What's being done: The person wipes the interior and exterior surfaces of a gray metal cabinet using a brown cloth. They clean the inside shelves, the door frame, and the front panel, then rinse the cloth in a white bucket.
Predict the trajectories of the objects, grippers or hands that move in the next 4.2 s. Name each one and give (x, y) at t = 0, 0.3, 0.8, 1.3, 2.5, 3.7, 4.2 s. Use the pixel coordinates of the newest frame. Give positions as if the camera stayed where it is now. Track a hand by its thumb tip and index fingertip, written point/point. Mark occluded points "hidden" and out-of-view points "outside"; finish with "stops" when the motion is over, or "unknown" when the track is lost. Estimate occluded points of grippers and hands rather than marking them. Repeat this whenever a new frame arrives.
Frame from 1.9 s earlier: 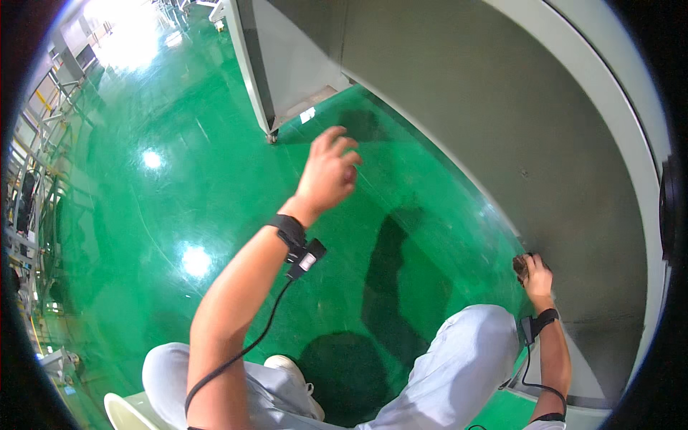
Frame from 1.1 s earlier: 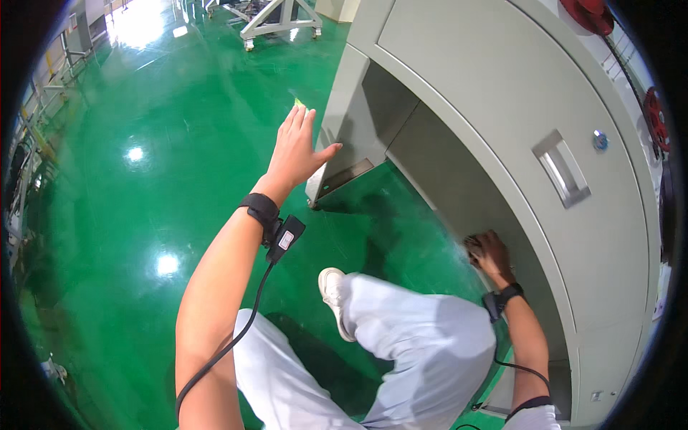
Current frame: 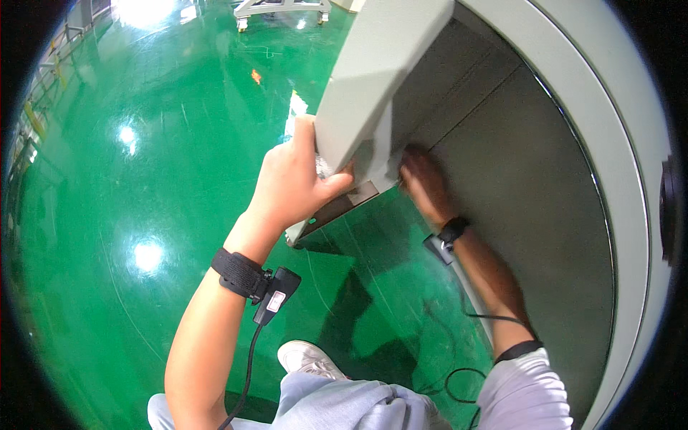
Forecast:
brown cloth: (409, 161) (418, 132) (403, 152) (450, 146) (386, 220) (538, 237) (467, 207)
left hand: (343, 166)/(317, 132) (325, 159)/(302, 128) (316, 161)/(300, 129) (317, 152)/(293, 118) (356, 184)/(331, 137) (335, 147)/(321, 117) (343, 150)/(330, 115)
right hand: (407, 168)/(405, 158) (427, 133)/(420, 116) (414, 143)/(405, 132) (450, 158)/(446, 131) (394, 217)/(382, 208) (525, 254)/(540, 227) (461, 222)/(464, 196)

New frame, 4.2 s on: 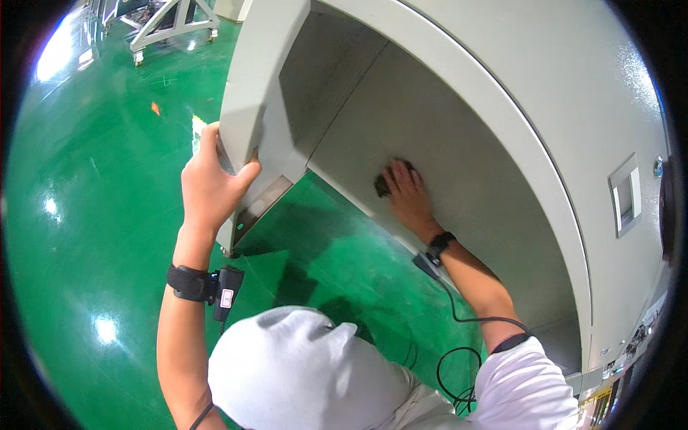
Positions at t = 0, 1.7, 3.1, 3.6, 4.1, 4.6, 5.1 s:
brown cloth: (390, 178) (410, 77) (396, 210) (386, 177) (405, 152) (430, 179) (296, 163)
left hand: (251, 158)/(230, 127) (260, 156)/(228, 124) (204, 160)/(191, 146) (224, 154)/(213, 141) (220, 157)/(208, 145) (239, 167)/(225, 150) (235, 173)/(219, 156)
right hand: (388, 194)/(385, 169) (408, 95)/(420, 67) (400, 222)/(393, 205) (387, 190)/(398, 172) (396, 167)/(408, 151) (426, 187)/(435, 168) (308, 167)/(304, 154)

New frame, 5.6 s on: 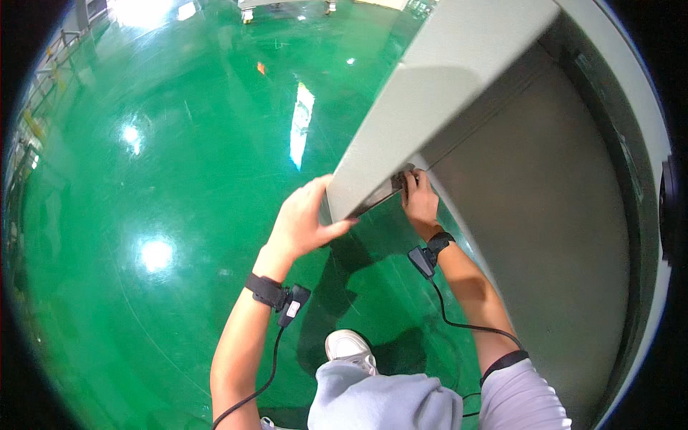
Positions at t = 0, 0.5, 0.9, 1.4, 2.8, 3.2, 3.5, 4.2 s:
brown cloth: (403, 180) (391, 191) (381, 200) (369, 211) (376, 201) (372, 207) (368, 212) (359, 224)
left hand: (352, 220)/(336, 179) (342, 213)/(329, 186) (352, 217)/(335, 186) (343, 232)/(331, 192) (328, 232)/(315, 192) stops
right hand: (405, 188)/(407, 173) (378, 186)/(380, 181) (383, 185)/(386, 184) (363, 203)/(368, 197) (379, 196)/(380, 189) (378, 185)/(377, 184) (386, 182)/(386, 180) (360, 204)/(359, 199)

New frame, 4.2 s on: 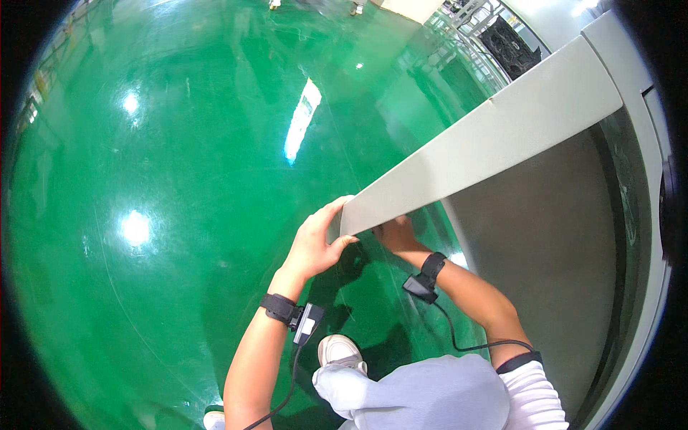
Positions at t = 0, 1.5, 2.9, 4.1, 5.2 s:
brown cloth: (378, 230) hidden (404, 186) (386, 208) (387, 238)
left hand: (356, 238)/(348, 196) (357, 232)/(350, 195) (352, 227)/(344, 190) (364, 226)/(356, 189) (335, 238)/(323, 216)
right hand: (381, 210)/(380, 205) (405, 195)/(404, 190) (397, 185)/(401, 184) (380, 200)/(382, 196) (400, 240)/(390, 223)

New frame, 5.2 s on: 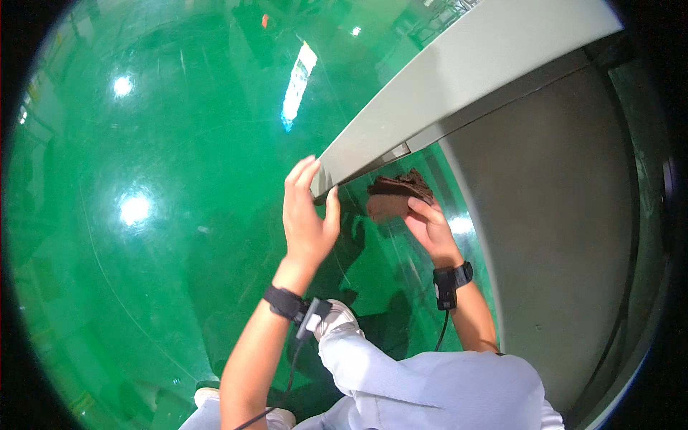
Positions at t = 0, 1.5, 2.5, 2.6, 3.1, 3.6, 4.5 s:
brown cloth: (398, 196) (295, 224) (341, 226) (340, 228) (388, 222) (442, 177) (422, 152)
left hand: (337, 192)/(323, 163) (290, 209)/(277, 213) (322, 225)/(311, 205) (343, 238)/(330, 212) (379, 225)/(372, 216) (376, 173)/(361, 140) (369, 179)/(361, 147)
right hand: (413, 198)/(401, 178) (315, 259)/(306, 203) (349, 234)/(329, 222) (347, 233)/(330, 222) (385, 225)/(379, 208) (448, 163)/(451, 168) (421, 145)/(426, 137)

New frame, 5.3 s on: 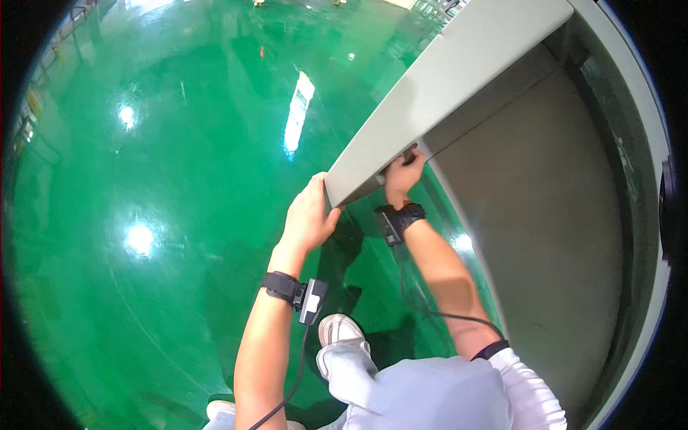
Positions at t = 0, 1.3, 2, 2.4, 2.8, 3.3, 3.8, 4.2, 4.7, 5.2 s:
brown cloth: (401, 160) (377, 167) (378, 169) (361, 206) (394, 172) (341, 220) (345, 228) (370, 216) (393, 203) hidden
left hand: (337, 207)/(324, 175) (334, 205)/(320, 173) (326, 210)/(332, 180) (328, 202)/(327, 178) (324, 202)/(328, 181) (312, 207)/(316, 194) (306, 214)/(313, 198) (312, 213)/(319, 197) (314, 213)/(322, 194) (310, 216)/(318, 196)
right hand: (403, 156)/(409, 150) (377, 168)/(382, 158) (378, 169)/(387, 159) (368, 202)/(366, 185) (395, 172)/(401, 161) (342, 210)/(335, 196) (348, 219)/(338, 214) (393, 185)/(389, 174) (396, 181)/(397, 173) (390, 175)/(393, 169)

